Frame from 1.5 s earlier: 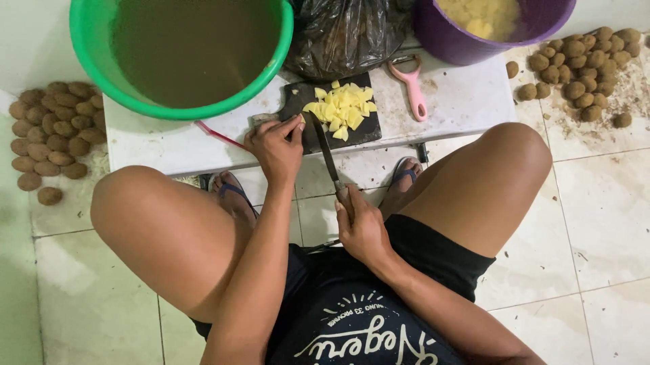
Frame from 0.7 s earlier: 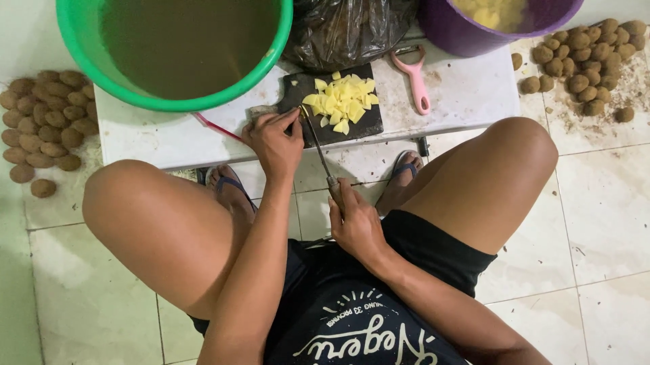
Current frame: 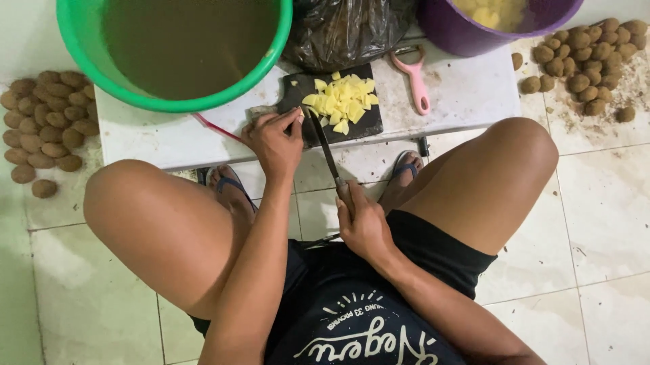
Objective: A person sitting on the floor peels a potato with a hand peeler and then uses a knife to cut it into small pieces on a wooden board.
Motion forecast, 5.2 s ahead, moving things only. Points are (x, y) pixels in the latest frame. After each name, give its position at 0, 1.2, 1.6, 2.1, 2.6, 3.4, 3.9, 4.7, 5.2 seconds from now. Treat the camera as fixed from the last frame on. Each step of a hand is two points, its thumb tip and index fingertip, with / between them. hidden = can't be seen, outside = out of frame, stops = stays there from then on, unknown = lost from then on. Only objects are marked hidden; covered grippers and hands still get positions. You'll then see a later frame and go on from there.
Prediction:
kitchen knife: (330, 160) (321, 155) (331, 165) (332, 161) (326, 161) (323, 158) (321, 151) (322, 158) (323, 162)
right hand: (338, 202)/(347, 177) (330, 191)/(338, 167) (341, 208)/(349, 182) (341, 203)/(352, 177) (335, 202)/(343, 176) (331, 198)/(339, 174) (329, 188)/(335, 163) (330, 196)/(336, 170) (335, 198)/(343, 176)

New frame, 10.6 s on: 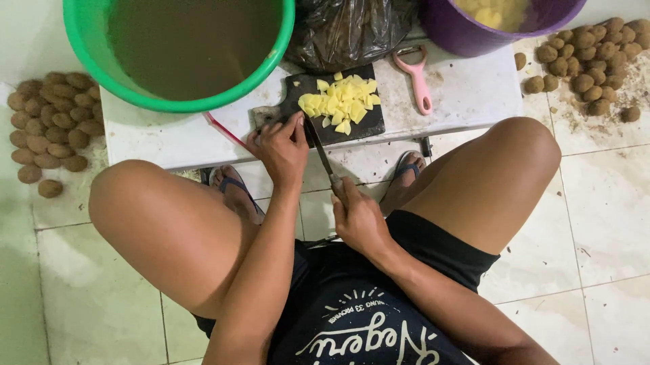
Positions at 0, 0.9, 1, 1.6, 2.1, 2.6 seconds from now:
kitchen knife: (325, 160) (328, 160) (326, 161) (321, 161) (320, 159) (343, 160)
right hand: (335, 201)/(342, 176) (336, 203)/(345, 177) (335, 202)/(344, 178) (329, 201)/(337, 174) (328, 199)/(333, 172) (352, 201)/(360, 171)

